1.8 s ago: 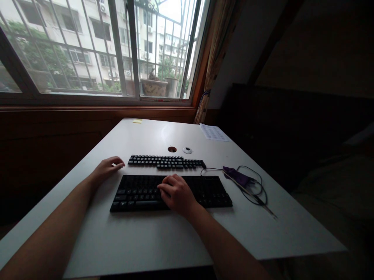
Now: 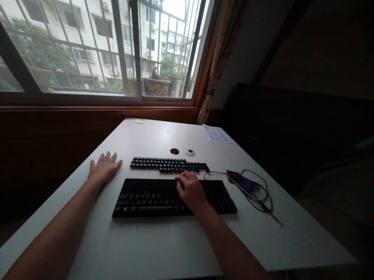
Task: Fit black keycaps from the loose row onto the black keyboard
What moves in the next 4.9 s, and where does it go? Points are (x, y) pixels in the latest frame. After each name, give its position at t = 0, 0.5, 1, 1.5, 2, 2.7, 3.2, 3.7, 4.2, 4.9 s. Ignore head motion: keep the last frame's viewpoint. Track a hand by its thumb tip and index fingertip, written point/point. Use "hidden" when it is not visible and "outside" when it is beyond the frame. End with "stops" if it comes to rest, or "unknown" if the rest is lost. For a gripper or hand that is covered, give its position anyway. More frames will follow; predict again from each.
black keycap: (161, 170) (161, 170) (161, 170) (158, 173) (158, 173) (158, 173) (159, 174) (159, 174) (159, 174) (161, 185)
right hand: (179, 181)/(174, 180) (168, 174)/(161, 167) (164, 176)/(158, 170) (162, 178)/(157, 174) (160, 180)/(156, 178) (159, 180)/(156, 178) (159, 181)/(156, 180) (157, 182)/(155, 179) (158, 182)/(155, 178) (163, 186)/(158, 187)

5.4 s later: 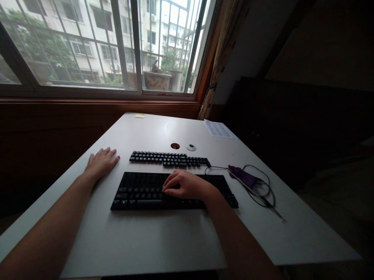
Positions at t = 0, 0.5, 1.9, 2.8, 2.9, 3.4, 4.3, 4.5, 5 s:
right hand: (166, 193)/(161, 195) (166, 194)/(161, 195) (166, 189)/(157, 188) (165, 189)/(163, 187) stops

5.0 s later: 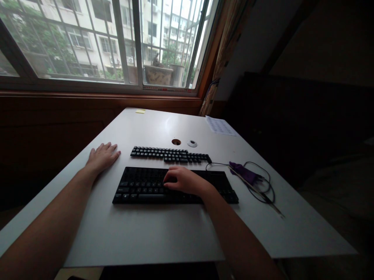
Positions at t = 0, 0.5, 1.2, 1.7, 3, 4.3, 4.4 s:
right hand: (165, 187)/(165, 185) (164, 180)/(165, 179) (163, 184)/(161, 176) (163, 184)/(159, 175) (159, 182)/(156, 175) (152, 179)/(156, 170) (152, 179)/(156, 170)

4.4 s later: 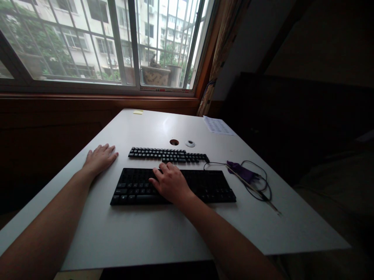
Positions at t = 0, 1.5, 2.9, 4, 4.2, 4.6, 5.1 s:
right hand: (150, 179)/(154, 171) (150, 178)/(154, 170) (153, 175)/(155, 168) (164, 169)/(160, 163) (164, 169)/(160, 162) (163, 168)/(159, 166) (161, 170)/(158, 168)

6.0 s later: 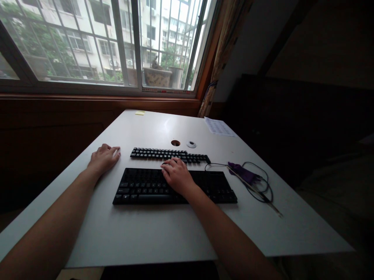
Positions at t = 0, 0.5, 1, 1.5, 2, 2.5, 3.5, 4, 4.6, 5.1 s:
black keycap: (164, 164) (168, 176) (169, 189) hidden hidden hidden hidden hidden hidden hidden
right hand: (163, 170)/(160, 167) (168, 177)/(166, 179) (171, 191)/(168, 193) (171, 183)/(168, 182) (169, 186)/(169, 185) (171, 187)/(169, 185) (169, 181)/(169, 181) (169, 185)/(175, 182) (176, 186)/(173, 181) (171, 208)/(166, 188)

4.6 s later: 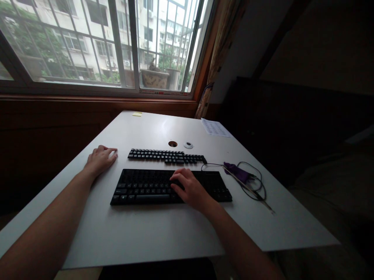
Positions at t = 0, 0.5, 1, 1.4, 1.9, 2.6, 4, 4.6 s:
right hand: (173, 186)/(170, 182) (168, 208)/(163, 189) (167, 206)/(161, 193) (165, 206)/(162, 192) (167, 206)/(161, 192) (168, 204)/(162, 193) (169, 202)/(162, 192) (176, 165)/(169, 160)

